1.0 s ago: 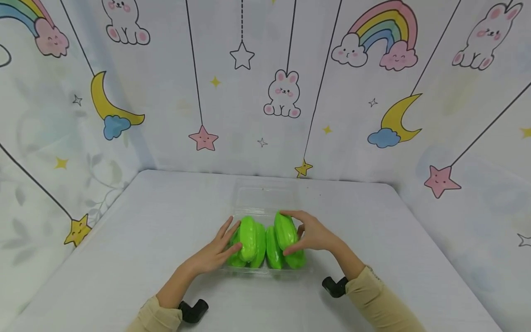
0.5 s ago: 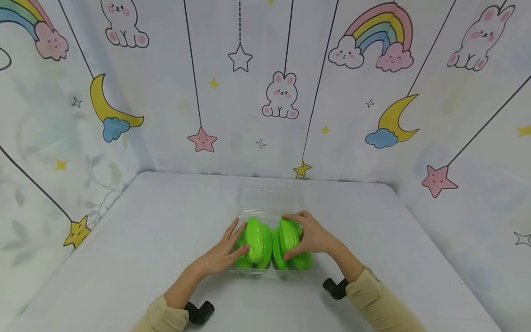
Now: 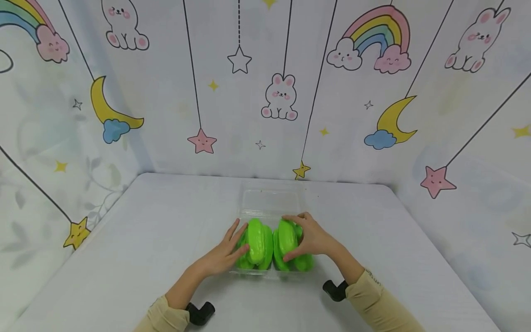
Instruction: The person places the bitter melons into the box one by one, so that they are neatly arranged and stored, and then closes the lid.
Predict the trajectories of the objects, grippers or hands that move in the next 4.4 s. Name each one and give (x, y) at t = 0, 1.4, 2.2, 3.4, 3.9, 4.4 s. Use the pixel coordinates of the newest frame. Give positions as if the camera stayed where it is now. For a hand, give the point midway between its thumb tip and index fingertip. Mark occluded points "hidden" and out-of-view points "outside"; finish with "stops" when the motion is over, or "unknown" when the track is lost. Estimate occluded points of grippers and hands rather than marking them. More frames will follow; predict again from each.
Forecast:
left hand: (248, 235) (240, 201) (238, 203) (233, 217) (230, 230) (231, 262)
right hand: (284, 239) (304, 205) (310, 208) (320, 222) (323, 240) (319, 266)

